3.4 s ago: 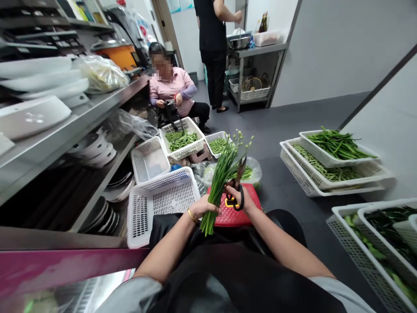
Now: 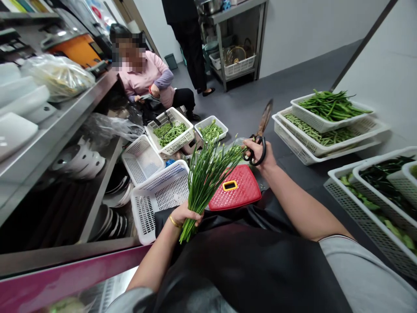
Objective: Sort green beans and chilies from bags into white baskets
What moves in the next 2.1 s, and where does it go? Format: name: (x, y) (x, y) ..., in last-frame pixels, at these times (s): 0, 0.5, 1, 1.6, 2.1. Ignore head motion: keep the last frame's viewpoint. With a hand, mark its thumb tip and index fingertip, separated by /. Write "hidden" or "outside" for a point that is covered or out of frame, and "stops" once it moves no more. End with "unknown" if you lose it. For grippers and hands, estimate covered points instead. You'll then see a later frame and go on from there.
bunch of flowering garlic chives: (201, 190) (194, 183) (193, 183) (179, 170) (189, 187)
black-handled scissors: (259, 136) (268, 140) (234, 189) (221, 197) (221, 197)
left hand: (199, 219)/(200, 216) (200, 200)/(206, 190) (202, 200)/(208, 191) (206, 182)/(204, 180) (196, 202)/(205, 185)
right hand: (242, 139)/(244, 143) (249, 147)/(251, 154) (234, 190)/(238, 186) (199, 199)/(202, 190) (200, 221)/(203, 214)

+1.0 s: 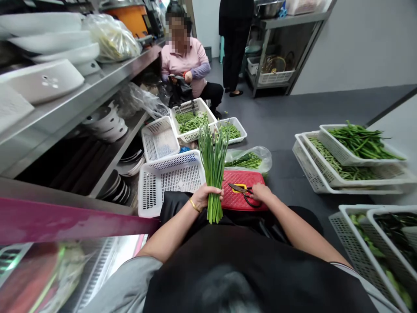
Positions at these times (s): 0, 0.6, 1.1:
bunch of flowering garlic chives: (214, 174) (205, 158) (213, 176)
left hand: (220, 192)/(225, 186) (229, 177)/(226, 175) (221, 191)/(229, 179)
right hand: (245, 194)/(249, 191) (219, 190)/(220, 183) (216, 211)/(217, 206)

